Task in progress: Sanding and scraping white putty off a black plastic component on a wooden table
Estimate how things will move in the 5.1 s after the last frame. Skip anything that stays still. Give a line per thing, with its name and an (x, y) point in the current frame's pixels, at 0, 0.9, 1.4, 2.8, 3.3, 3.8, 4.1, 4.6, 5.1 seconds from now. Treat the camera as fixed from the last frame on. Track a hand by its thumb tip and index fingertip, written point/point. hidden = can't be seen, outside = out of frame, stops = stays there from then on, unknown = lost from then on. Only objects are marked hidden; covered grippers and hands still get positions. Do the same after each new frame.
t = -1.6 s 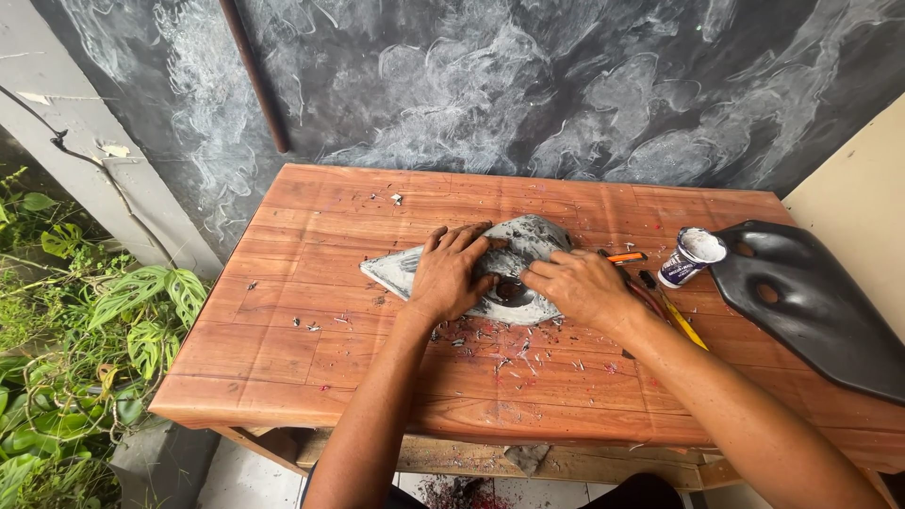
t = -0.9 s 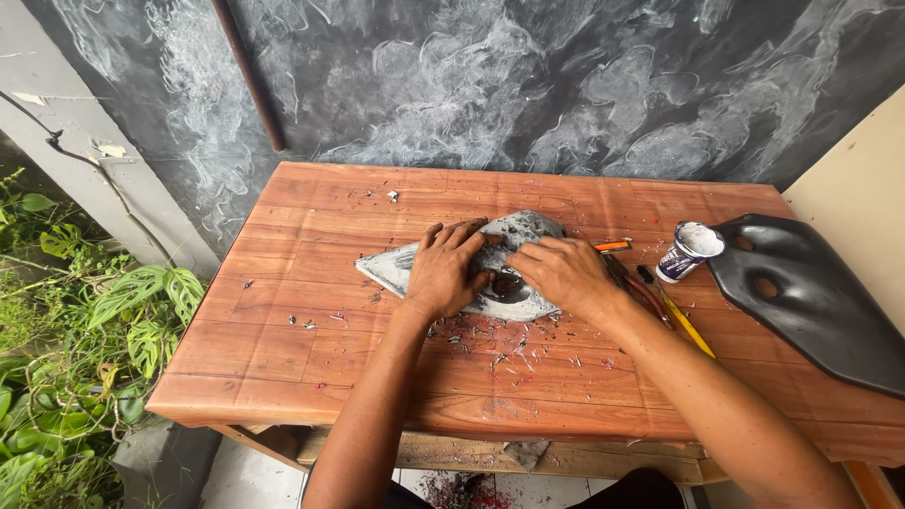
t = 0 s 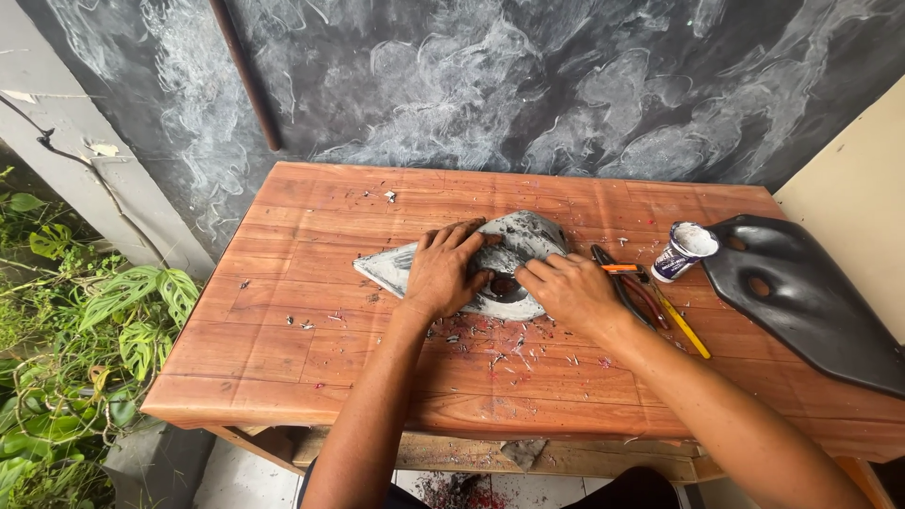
gray putty-covered plastic panel: (484, 264) (486, 265) (492, 278) (500, 282) stops
orange utility knife: (605, 269) (608, 346) (622, 279) (565, 299) (595, 286) (624, 274) (626, 285) (620, 322) (620, 316)
left hand: (488, 276)/(485, 247) (495, 274)/(486, 241) (495, 280)/(485, 243) (502, 284)/(507, 240) (510, 313)/(504, 237) stops
right hand: (526, 279)/(526, 279) (531, 310)/(527, 299) (545, 269)/(536, 268) (578, 293)/(558, 267) (581, 301)/(557, 275) (544, 267)/(537, 252) (542, 274)/(539, 263) (534, 295)/(538, 277) (539, 292)/(538, 280)

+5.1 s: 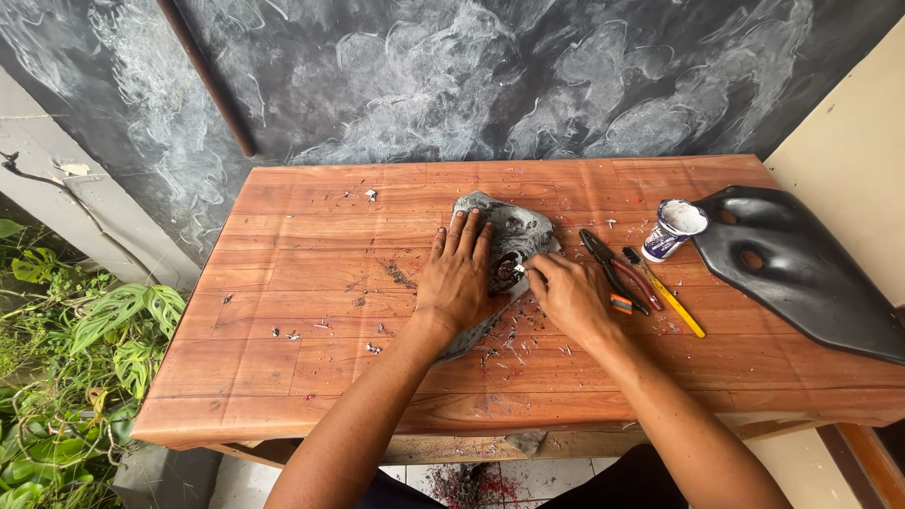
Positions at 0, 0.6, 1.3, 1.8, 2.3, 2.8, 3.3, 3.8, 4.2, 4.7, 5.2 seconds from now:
orange utility knife: (614, 300) (610, 311) (607, 323) (606, 325) (606, 328) (611, 329) (603, 338) (631, 271) (613, 246) (594, 230) (602, 238)
left hand: (507, 304)/(488, 227) (508, 302)/(488, 227) (516, 300)/(492, 225) (514, 299)/(492, 225) (514, 302)/(492, 223) (515, 302)/(492, 223) (514, 301)/(491, 223) (503, 302)/(488, 226) (484, 309)/(493, 236) stops
right hand: (529, 281)/(528, 268) (517, 298)/(518, 287) (530, 286)/(529, 276) (524, 299)/(521, 288) (527, 293)/(527, 283) (531, 291)/(530, 279) (521, 303)/(520, 288) (549, 254)/(542, 244) (533, 251)/(523, 248) (527, 255)/(516, 251) (530, 259)/(524, 259)

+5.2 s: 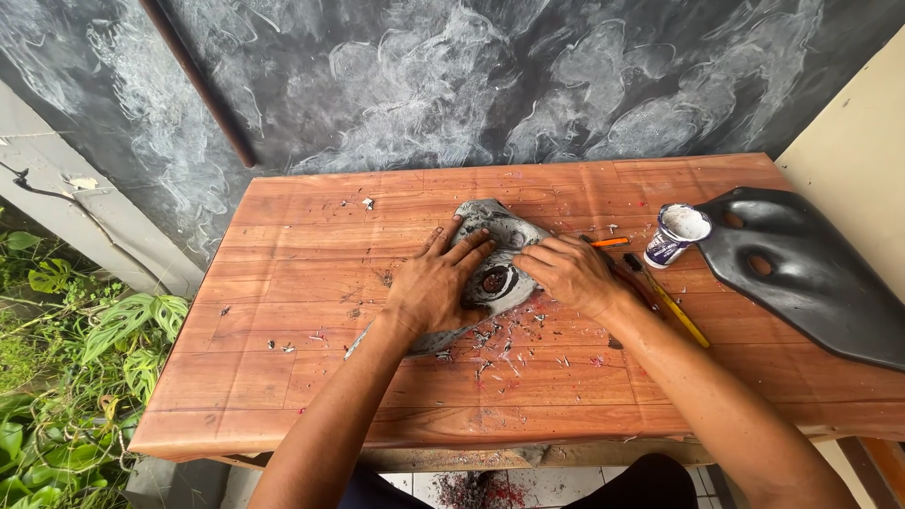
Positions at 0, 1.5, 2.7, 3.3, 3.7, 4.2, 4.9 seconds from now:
orange utility knife: (598, 243) (598, 256) (601, 325) (608, 317) (600, 346) (613, 287) (612, 297)
left hand: (476, 319)/(490, 246) (496, 314)/(492, 247) (496, 314)/(490, 247) (499, 313)/(494, 243) (497, 314)/(494, 243) (502, 311)/(495, 243) (496, 304)/(486, 233)
right hand: (525, 265)/(520, 266) (522, 272)/(514, 269) (525, 294)/(516, 288) (532, 289)/(521, 281) (520, 307)/(512, 299) (534, 271)/(525, 265) (533, 268)/(524, 260)

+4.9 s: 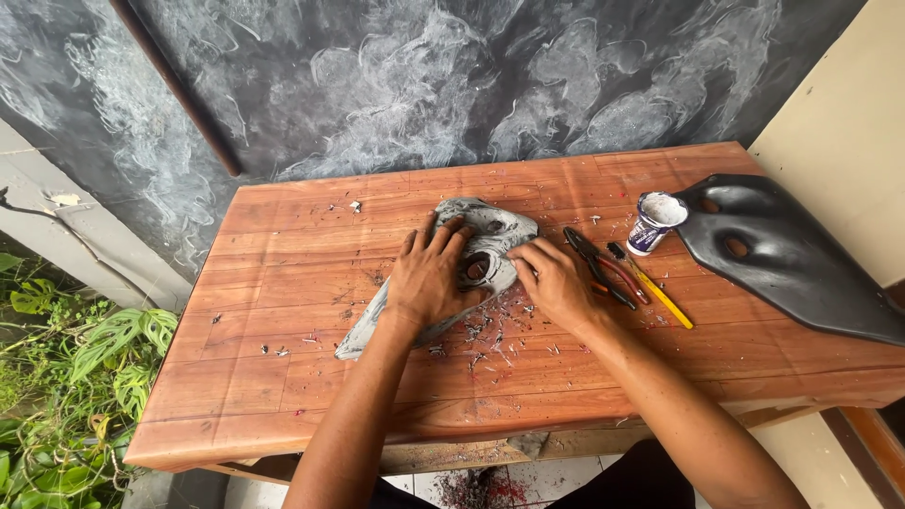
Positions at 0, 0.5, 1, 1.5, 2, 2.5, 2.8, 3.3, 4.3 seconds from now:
orange utility knife: (597, 286) (594, 284) (594, 295) (584, 328) hidden hidden hidden hidden hidden
right hand: (519, 262)/(510, 255) (514, 260)/(505, 253) (514, 271)/(506, 263) (512, 283)/(505, 275) (509, 290)/(500, 282) (516, 271)/(507, 265) (508, 291)/(500, 284) (496, 303)/(487, 293) (506, 286)/(501, 279)

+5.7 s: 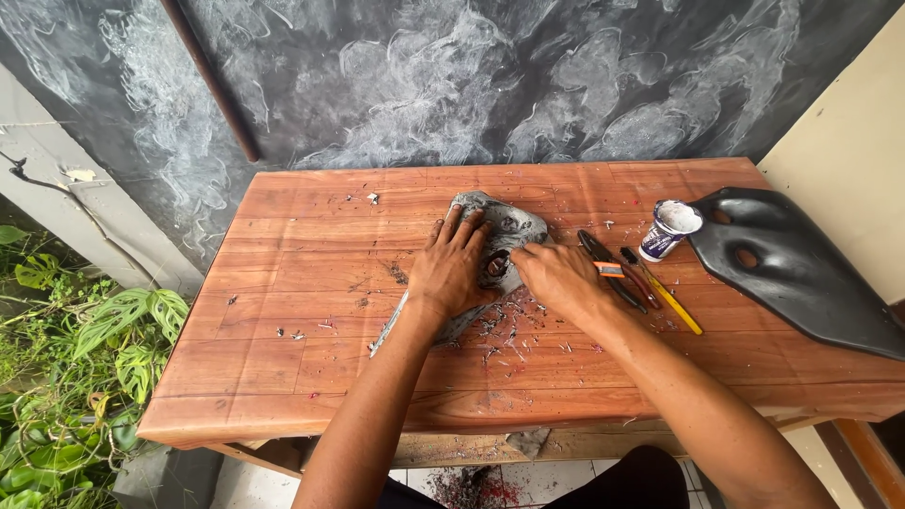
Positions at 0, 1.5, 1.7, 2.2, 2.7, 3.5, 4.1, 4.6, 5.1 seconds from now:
gray putty-covered plastic panel: (481, 266) (510, 258) (510, 260) (512, 263) (515, 261) stops
orange utility knife: (602, 267) (609, 336) hidden hidden hidden (581, 375) (574, 366) (568, 360) (580, 371)
left hand: (492, 298)/(490, 227) (491, 273)/(511, 221) (490, 273)/(512, 222) (484, 274)/(515, 225) (493, 276)/(521, 225) (499, 278)/(524, 230) stops
right hand: (524, 268)/(515, 255) (539, 288)/(536, 278) (535, 294)/(532, 280) (552, 291)/(545, 278) (536, 298)/(535, 286) (538, 308)/(534, 296) (543, 309)/(539, 295) (531, 300)/(528, 291) (533, 309)/(532, 297)

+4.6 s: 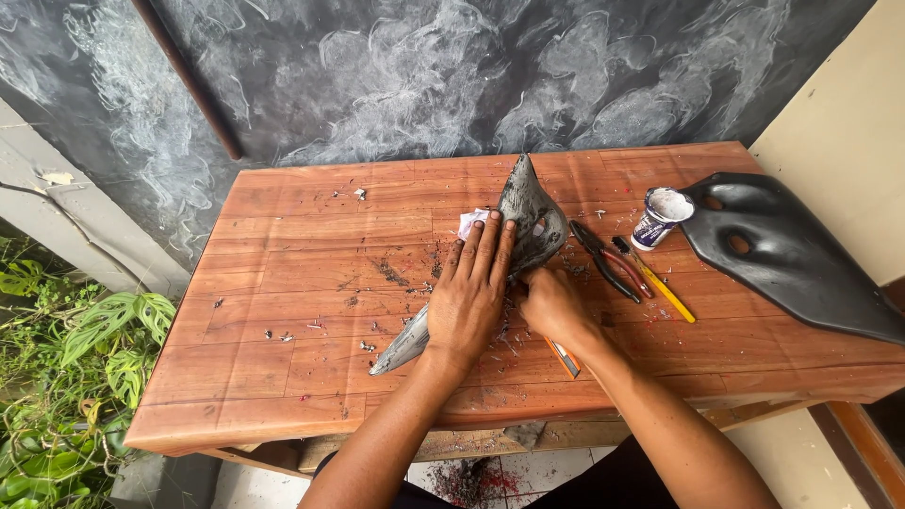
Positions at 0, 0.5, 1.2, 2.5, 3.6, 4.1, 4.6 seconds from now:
orange utility knife: (560, 352) (572, 364) (554, 336) (566, 362) (563, 358) (563, 364) (563, 371)
left hand: (488, 278)/(510, 225) (488, 277)/(509, 223) (487, 270)/(507, 223) (483, 269)/(501, 218) (483, 272)/(504, 219) (466, 280)/(487, 207) (467, 274)/(489, 212)
right hand: (521, 293)/(519, 284) (523, 303)/(523, 290) (516, 287)/(510, 292) (517, 302)/(515, 302) (515, 298)/(511, 303) (525, 294)/(516, 287) (514, 302)/(513, 301)

